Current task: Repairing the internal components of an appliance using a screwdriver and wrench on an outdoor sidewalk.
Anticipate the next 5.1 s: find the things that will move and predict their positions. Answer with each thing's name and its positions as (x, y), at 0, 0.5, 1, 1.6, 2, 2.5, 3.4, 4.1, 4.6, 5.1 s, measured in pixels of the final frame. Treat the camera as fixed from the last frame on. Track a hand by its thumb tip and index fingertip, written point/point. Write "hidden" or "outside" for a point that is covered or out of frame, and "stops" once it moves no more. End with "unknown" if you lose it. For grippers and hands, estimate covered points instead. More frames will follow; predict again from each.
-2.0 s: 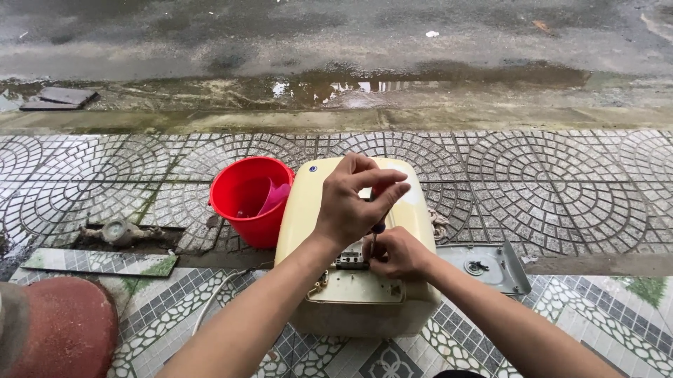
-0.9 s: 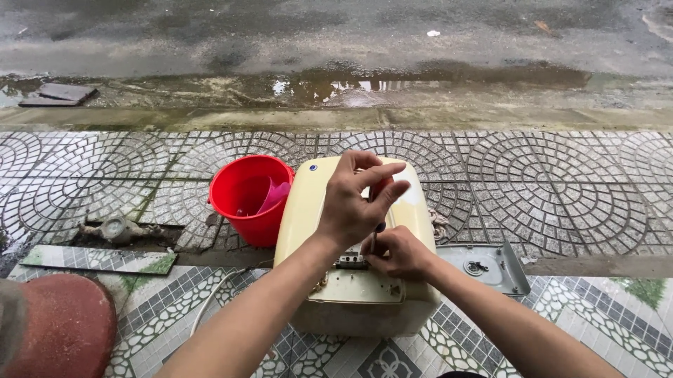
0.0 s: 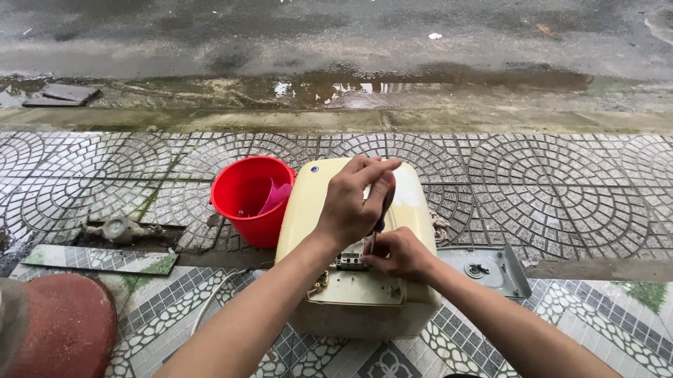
left hand: (388, 173)/(398, 161) (387, 173)/(396, 161) (384, 169)/(388, 158) (383, 166)/(398, 166) (391, 176)/(389, 166) (388, 179)/(390, 168) (396, 195)/(388, 182) (391, 189)/(389, 171) (396, 191)/(394, 170) (394, 193)/(393, 180)
right hand: (365, 258)/(366, 256) (372, 237)/(369, 221) (365, 236)/(365, 206) (372, 234)/(373, 207) (379, 235)/(377, 185) (369, 237)/(372, 202) (362, 231)/(362, 181) (371, 237)/(365, 212) (373, 235)/(371, 212) (373, 233)/(370, 204)

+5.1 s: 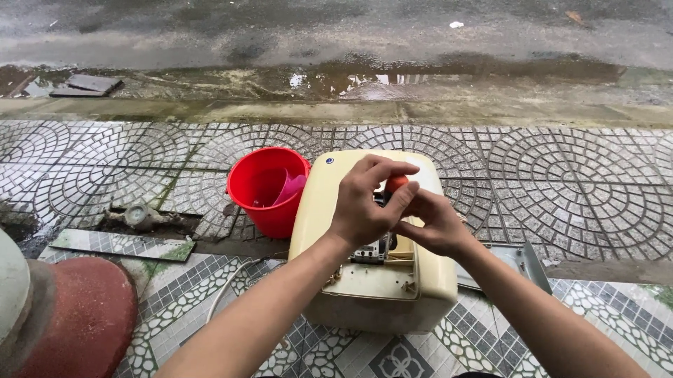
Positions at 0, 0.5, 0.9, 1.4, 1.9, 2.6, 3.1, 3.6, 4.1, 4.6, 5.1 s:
blue and orange screwdriver: (394, 202) (398, 200) (393, 200) (391, 208) (396, 201) (400, 197) (401, 188) (420, 200) (451, 206) (458, 233) (469, 223)
left hand: (414, 184)/(413, 170) (428, 190)/(423, 175) (413, 181)/(419, 168) (408, 181)/(414, 165) (410, 181)/(412, 161) (417, 199)/(421, 169) (415, 178)/(414, 145) (422, 167)/(411, 145) (450, 223)/(442, 196) (457, 249)/(450, 229) (462, 242)/(460, 221)
right hand: (390, 225)/(388, 196) (384, 227)/(381, 203) (382, 228)/(387, 188) (395, 229)/(388, 208) (389, 225)/(394, 196) (397, 226)/(394, 196) (418, 222)/(415, 162) (436, 236)/(418, 197) (474, 204)/(482, 193) (521, 242)/(517, 241) (489, 254)/(487, 244)

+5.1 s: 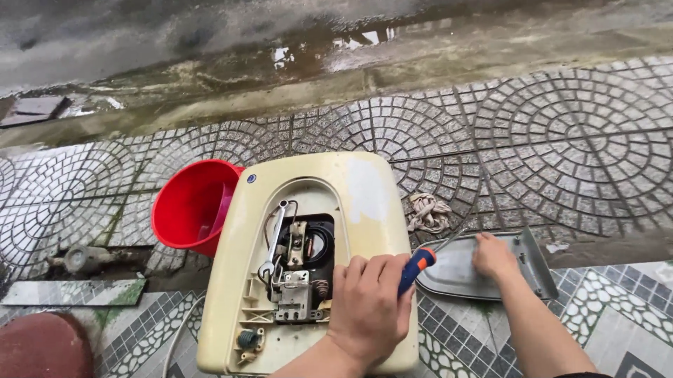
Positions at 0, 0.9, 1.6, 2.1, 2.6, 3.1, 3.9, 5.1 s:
blue and orange screwdriver: (419, 261) (418, 263) (415, 266) (413, 263) (410, 270) (241, 237) (135, 278) (119, 305)
left hand: (410, 290)/(406, 260) (413, 286)/(406, 258) (411, 288)/(404, 260) (408, 289)/(401, 258) (408, 292)/(401, 264) (236, 246)/(225, 206) (143, 287)/(117, 237) (115, 323)/(115, 264)
right hand: (478, 250)/(476, 235) (473, 272)/(474, 270) (444, 268)/(444, 260) (431, 267)/(431, 276) (442, 248)/(440, 242) (344, 227)/(340, 215) (290, 268)/(285, 245) (273, 294)/(259, 277)

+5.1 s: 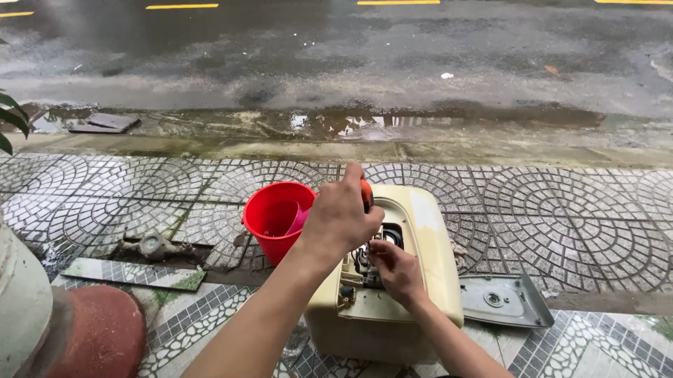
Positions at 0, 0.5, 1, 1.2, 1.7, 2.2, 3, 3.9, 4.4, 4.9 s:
blue and orange screwdriver: (367, 206) (370, 198) (365, 192) (368, 194) (368, 196) (364, 190) hidden hidden (389, 213) (387, 217)
left hand: (372, 209)/(364, 189) (381, 204)/(369, 186) (372, 195)/(361, 176) (376, 199)/(363, 178) (374, 201)/(362, 178) (374, 189)/(357, 172) (370, 224)/(368, 205) (379, 226)/(381, 205) (384, 211)/(396, 194) (393, 206)/(392, 214)
right hand: (373, 258)/(367, 244) (377, 253)/(373, 238) (379, 249)/(376, 234) (376, 251)/(374, 238) (373, 258)/(370, 241) (369, 260)/(372, 242) (365, 278)/(371, 267) (367, 279)/(372, 269) stops

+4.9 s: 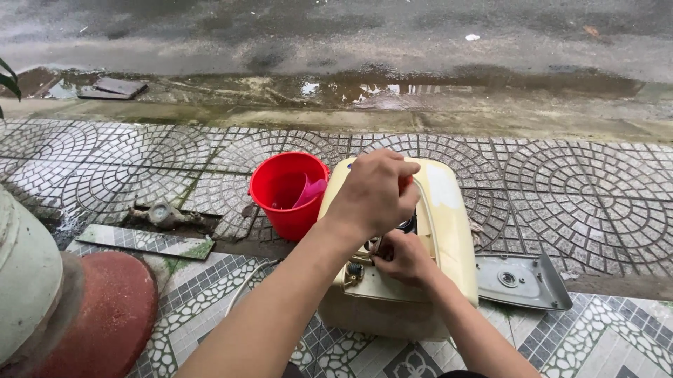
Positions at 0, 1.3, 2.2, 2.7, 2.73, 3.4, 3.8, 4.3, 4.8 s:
blue and orange screwdriver: (400, 194) (398, 191) (427, 208) (412, 207) (412, 207) hidden hidden hidden hidden
left hand: (408, 184)/(406, 192) (410, 188)/(397, 179) (413, 234)/(434, 178) (414, 200)/(425, 175) (413, 200)/(423, 175) (399, 199)/(390, 175) (420, 193)/(401, 180) (405, 197)/(405, 181) (411, 191)/(411, 175)

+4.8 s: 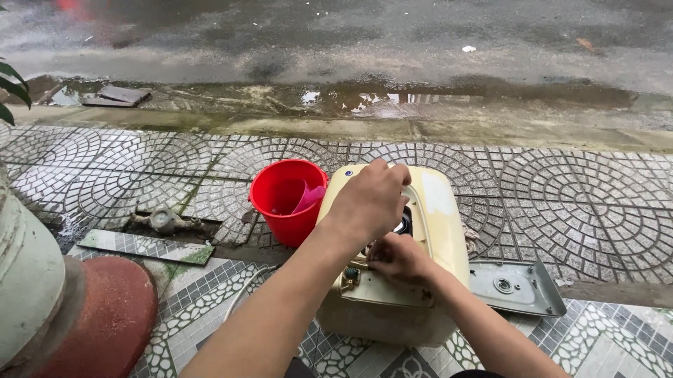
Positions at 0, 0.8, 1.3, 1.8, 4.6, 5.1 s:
left hand: (402, 199)/(403, 183) (403, 199)/(401, 186) (403, 196)/(401, 182) (394, 196)/(394, 182) (412, 184)/(415, 173) (405, 185)/(410, 185)

